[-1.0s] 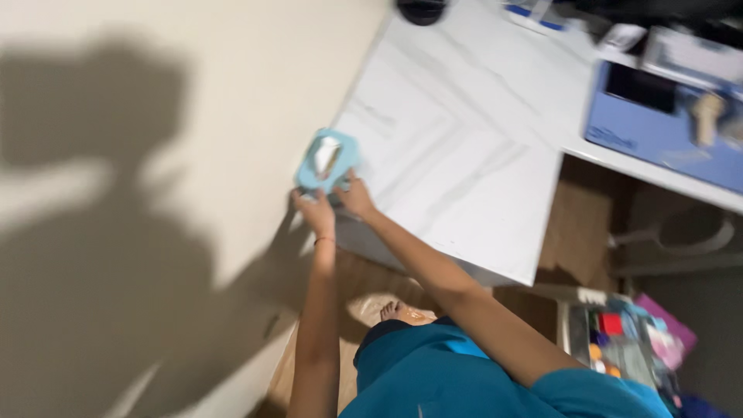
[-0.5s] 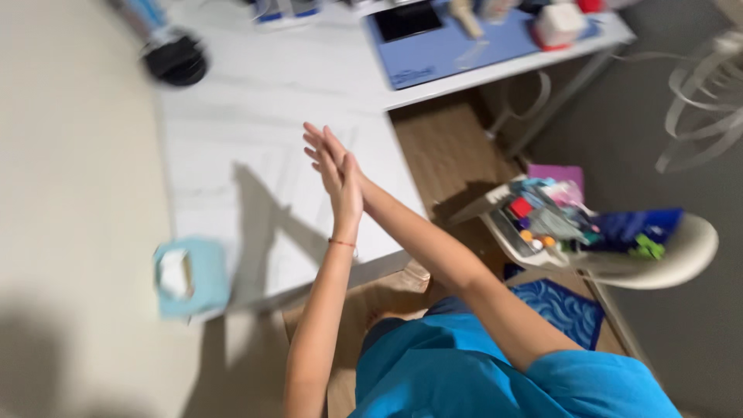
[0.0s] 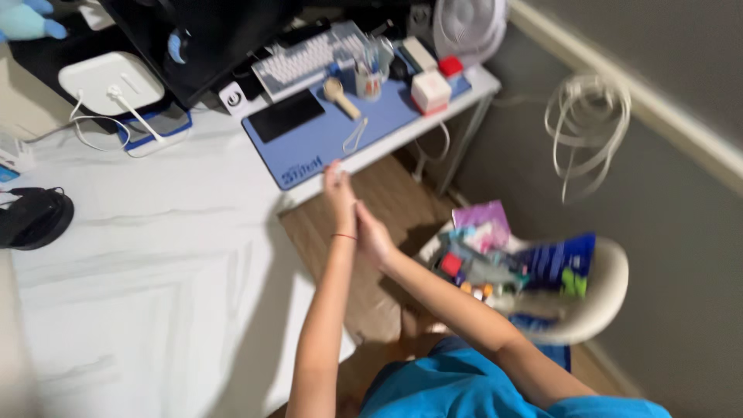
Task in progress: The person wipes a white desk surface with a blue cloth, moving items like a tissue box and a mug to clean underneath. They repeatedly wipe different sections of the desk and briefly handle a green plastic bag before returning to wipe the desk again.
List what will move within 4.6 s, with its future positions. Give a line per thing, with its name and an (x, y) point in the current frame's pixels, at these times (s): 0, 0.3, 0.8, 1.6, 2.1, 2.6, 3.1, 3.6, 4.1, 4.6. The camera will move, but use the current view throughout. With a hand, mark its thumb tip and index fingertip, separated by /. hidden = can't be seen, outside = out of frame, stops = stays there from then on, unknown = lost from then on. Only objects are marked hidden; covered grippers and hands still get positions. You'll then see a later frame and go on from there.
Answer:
white mug filled with pens: (369, 77) (369, 77) (369, 77) (368, 73) (321, 122) (228, 154) (207, 128) (211, 114) stops
left hand: (344, 173)/(339, 162) (398, 132)/(378, 122) (369, 99)/(346, 84) (380, 80)/(361, 61) (335, 134)/(305, 113) (247, 157)/(216, 142) (227, 133)/(214, 127) (224, 121)/(207, 113) (228, 133)/(199, 130) (283, 130)/(281, 127)
right hand: (363, 204)/(346, 199) (400, 120)/(378, 120) (396, 93)/(391, 87) (381, 70)/(382, 69) (341, 111)/(342, 118) (256, 150)/(261, 160) (234, 135)/(239, 146) (237, 126)/(243, 136) (250, 113)/(254, 112) (344, 109)/(348, 89)

